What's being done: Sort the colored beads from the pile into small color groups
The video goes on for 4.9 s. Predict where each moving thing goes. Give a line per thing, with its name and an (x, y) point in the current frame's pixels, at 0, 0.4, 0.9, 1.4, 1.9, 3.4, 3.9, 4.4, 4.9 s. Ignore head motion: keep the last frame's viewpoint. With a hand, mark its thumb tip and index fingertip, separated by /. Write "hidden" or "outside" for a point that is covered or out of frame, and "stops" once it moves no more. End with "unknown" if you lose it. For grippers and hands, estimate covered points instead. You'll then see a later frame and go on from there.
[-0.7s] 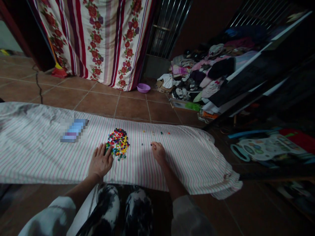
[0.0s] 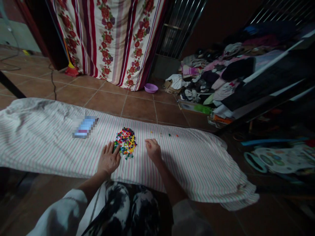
right hand: (148, 143)/(145, 141) (129, 142)/(126, 142) (120, 143)/(119, 143) (120, 143)/(119, 144) (127, 144)/(125, 144) (171, 152)/(170, 150) (171, 151)/(169, 150) (173, 151)/(171, 150) (158, 150)/(155, 147)

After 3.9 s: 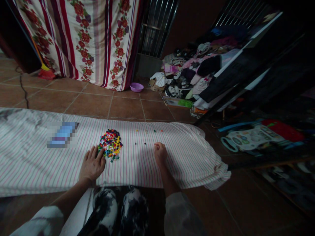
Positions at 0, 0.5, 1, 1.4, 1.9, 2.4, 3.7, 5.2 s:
right hand: (157, 146)/(155, 145) (158, 146)/(156, 144) (143, 146)/(140, 144) (122, 146)/(116, 145) (112, 143)/(107, 143) (110, 143)/(106, 142) (106, 146)/(106, 145) (113, 145)/(111, 144)

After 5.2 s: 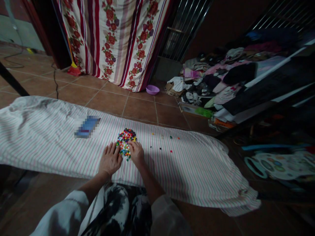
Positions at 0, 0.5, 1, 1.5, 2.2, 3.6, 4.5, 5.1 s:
red bead: (171, 151) (171, 151) (171, 151) (171, 151) (171, 151) (171, 151) (172, 149) (184, 150)
pale blue bead: hidden (135, 144) (137, 144) (141, 145) (151, 153) hidden hidden hidden
right hand: (130, 145)/(127, 143) (136, 146)/(133, 144) (136, 146)/(133, 144) (142, 147)/(139, 145) (151, 156)/(148, 153) (182, 156)/(180, 152) (173, 151)/(171, 148) (185, 152)/(183, 150)

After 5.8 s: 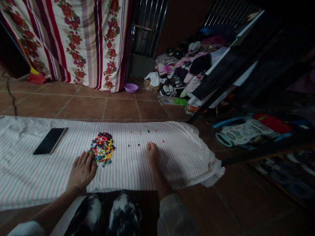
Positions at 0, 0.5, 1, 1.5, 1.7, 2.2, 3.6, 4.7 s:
right hand: (149, 145)/(147, 144) (150, 146)/(148, 144) (151, 145)/(149, 143) (152, 145)/(153, 142) (150, 145)/(150, 143) (110, 154)/(107, 152) (101, 147)/(100, 148) (100, 148)/(100, 147)

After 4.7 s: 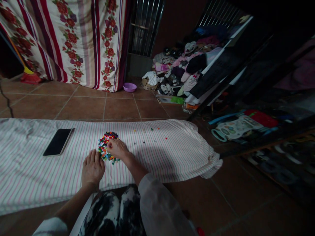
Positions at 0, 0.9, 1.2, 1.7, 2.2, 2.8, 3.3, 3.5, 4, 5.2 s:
right hand: (108, 147)/(108, 146) (142, 153)/(142, 152) (142, 155)/(141, 155) (139, 155)/(138, 155) (138, 155)/(138, 155) (138, 153)/(137, 151) (110, 146)/(109, 145) (108, 145)/(107, 145) (108, 145)/(106, 145) (147, 154)/(146, 152)

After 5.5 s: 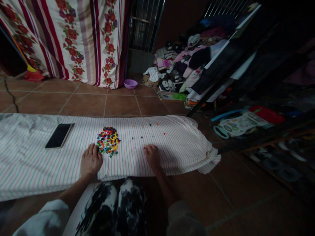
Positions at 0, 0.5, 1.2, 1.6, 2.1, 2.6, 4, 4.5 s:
right hand: (146, 150)/(144, 149) (146, 149)/(144, 147) (145, 149)/(144, 147) (145, 148)/(145, 148) (148, 148)/(147, 146) (124, 144)/(121, 143) (103, 139)/(99, 139) (100, 139)/(98, 139)

